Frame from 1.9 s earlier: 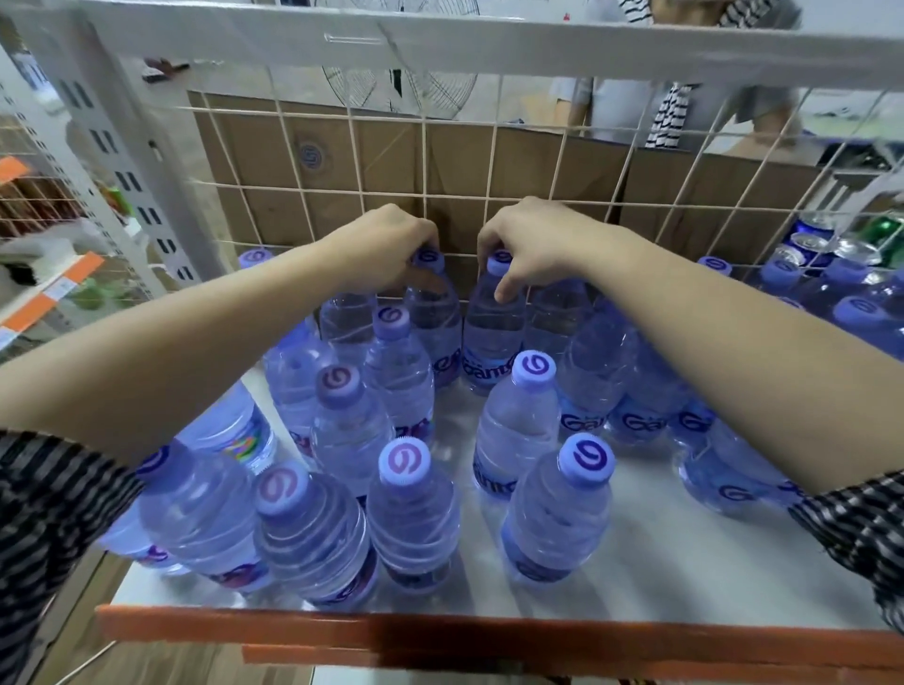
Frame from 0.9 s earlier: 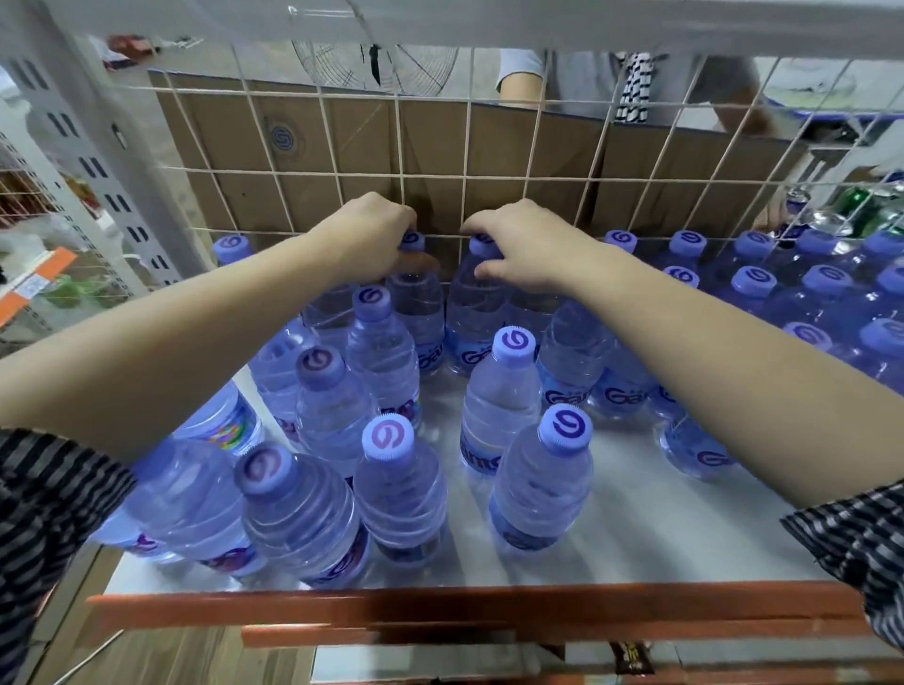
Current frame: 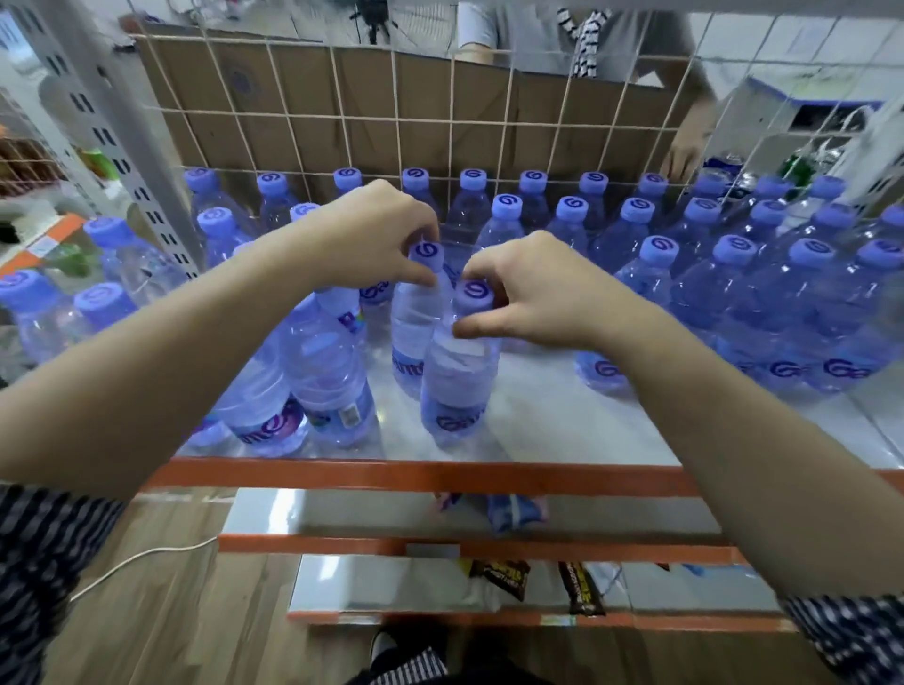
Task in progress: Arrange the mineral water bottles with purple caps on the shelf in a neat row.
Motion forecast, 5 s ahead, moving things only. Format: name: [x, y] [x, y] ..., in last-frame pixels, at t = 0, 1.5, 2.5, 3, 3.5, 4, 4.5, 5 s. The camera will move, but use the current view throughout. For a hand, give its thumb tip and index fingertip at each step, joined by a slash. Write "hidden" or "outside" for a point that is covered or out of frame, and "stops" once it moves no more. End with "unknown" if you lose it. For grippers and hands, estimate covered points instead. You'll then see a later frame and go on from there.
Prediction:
purple-capped water bottle: [420, 318] [497, 312] [485, 320] stops
purple-capped water bottle: [459, 364] [569, 311] [536, 313] stops
purple-capped water bottle: [333, 290] [333, 290] [333, 290] [313, 263] [349, 267] [421, 261] stops
purple-capped water bottle: [264, 292] [264, 292] [264, 292] [264, 292] [273, 299] [347, 277] [371, 269] [378, 268]
left hand: [439, 273]/[432, 241] [529, 270]/[494, 241] [329, 194]/[330, 183] [266, 237]/[273, 243] [293, 282]/[296, 248] [362, 244]/[352, 216] [376, 233]/[387, 207] [389, 226]/[387, 195]
right hand: [454, 326]/[490, 304] [569, 265]/[582, 244] [382, 202]/[379, 203] [278, 232]/[289, 209] [336, 229]/[349, 212] [423, 211]/[425, 200] [407, 221]/[422, 200] [420, 215]/[438, 207]

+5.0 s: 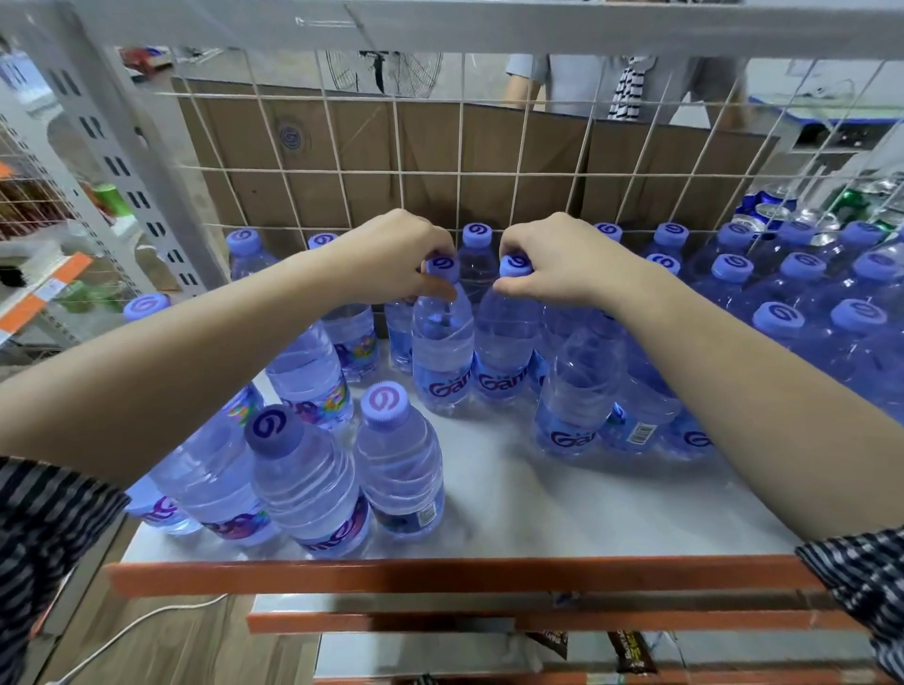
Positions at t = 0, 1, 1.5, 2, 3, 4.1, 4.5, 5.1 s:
purple-capped water bottle: [506, 328] [484, 348] stops
purple-capped water bottle: [250, 257] [250, 303] [256, 283] [254, 273] [224, 319] stops
purple-capped water bottle: [347, 329] [332, 306] [347, 290] [345, 293] [337, 262] stops
purple-capped water bottle: [308, 373] [308, 373] [308, 373] [308, 373] [308, 373] [361, 332] [366, 330] [369, 330]
purple-capped water bottle: [233, 398] [233, 398] [233, 398] [233, 398] [233, 398] [266, 334] [270, 330] [279, 331]
left hand: [458, 292]/[451, 255] [263, 272]/[270, 234] [286, 265]/[282, 235] [295, 263]/[292, 236] [262, 251]/[259, 248] [308, 294]/[306, 271] [312, 288]/[284, 273] [319, 288]/[303, 276]
right hand: [492, 279]/[509, 268] [299, 261]/[330, 244] [330, 250]/[343, 226] [323, 256]/[330, 234] [254, 270]/[281, 276] [342, 286]/[358, 269] stops

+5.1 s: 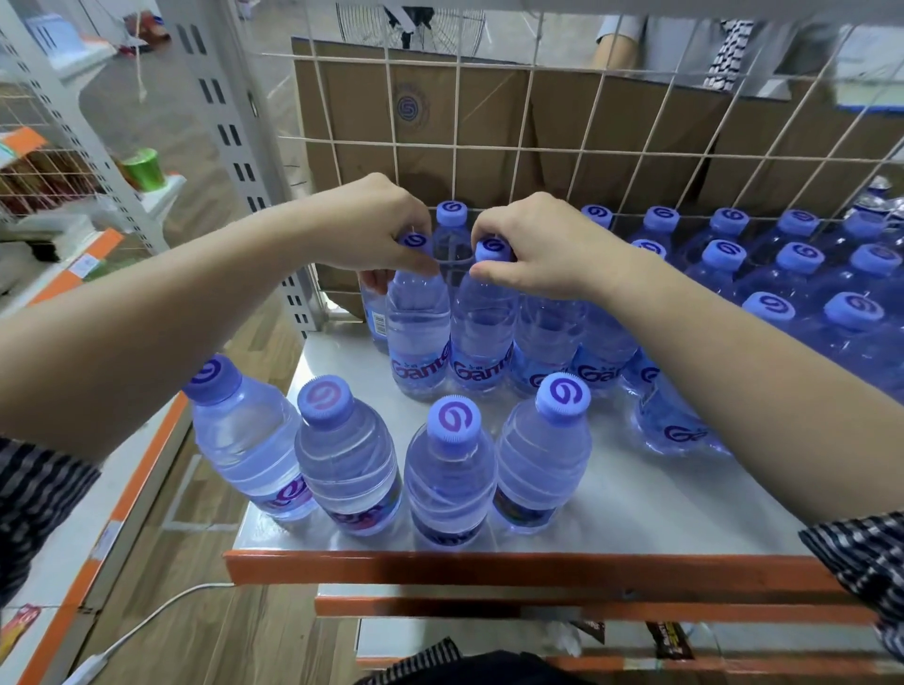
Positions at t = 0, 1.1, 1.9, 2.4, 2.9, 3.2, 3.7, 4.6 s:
purple-capped water bottle: [451, 473] [451, 473] [492, 477] [529, 480] [519, 468] [521, 470] [520, 427] [555, 371]
purple-capped water bottle: [542, 453] [542, 453] [623, 448] [643, 453] [653, 456] [650, 447] [635, 379] [634, 387]
left hand: [440, 271]/[418, 258] [448, 274]/[436, 263] [542, 422]/[505, 394] [574, 428]/[517, 389] [567, 477]/[506, 397] [562, 487]/[506, 408] [564, 485]/[507, 417] [586, 436]/[538, 379]
right hand: [469, 263]/[479, 247] [489, 286]/[483, 272] [625, 405]/[618, 370] [648, 398]/[674, 371] [717, 412]/[655, 399] [661, 414]/[675, 357] [661, 329]/[646, 295] [684, 400]/[678, 387]

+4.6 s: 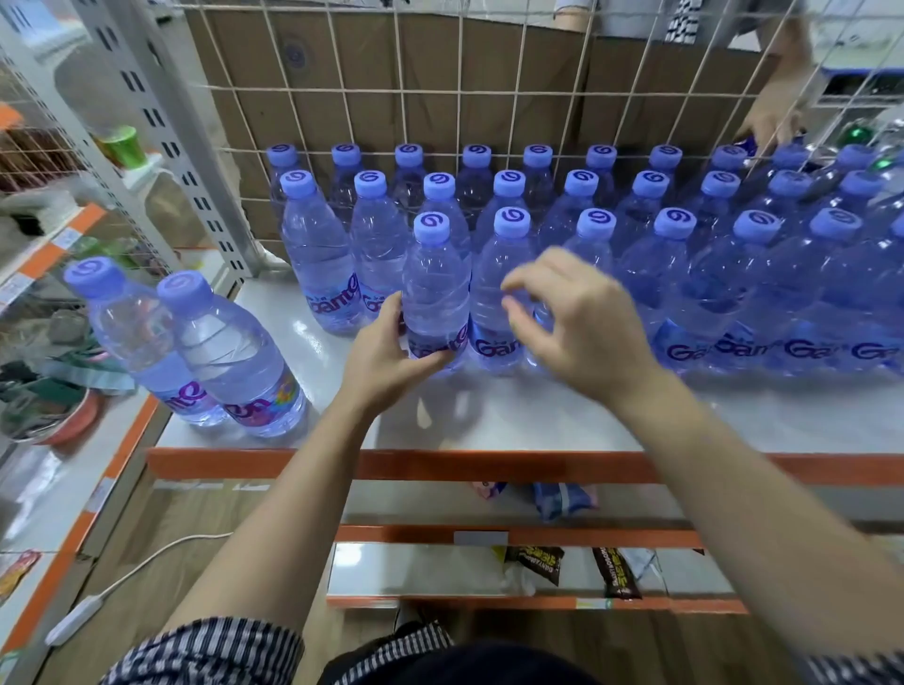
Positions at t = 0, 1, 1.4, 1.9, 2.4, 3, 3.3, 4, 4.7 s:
purple-capped water bottle: [144, 343] [144, 343] [129, 339] [231, 291] [284, 291] [293, 284] [292, 288] [321, 287] [316, 286]
purple-capped water bottle: [233, 356] [233, 356] [223, 352] [339, 290] [355, 288] stops
purple-capped water bottle: [435, 292] [391, 293] stops
left hand: [459, 348]/[425, 302] [196, 265]/[194, 233] [123, 272]/[128, 271] [239, 218]/[228, 226] [303, 230]/[278, 228] [307, 236]/[297, 219] [307, 286]/[289, 235] [339, 342]/[306, 298] [321, 348]/[298, 300]
right hand: [513, 299]/[513, 290] [298, 336]/[295, 320] [140, 306]/[192, 277] [304, 240]/[321, 221] [345, 243]/[334, 231] [335, 244]/[361, 226] [324, 249]/[318, 219] [372, 412]/[376, 409] [407, 388]/[412, 372]

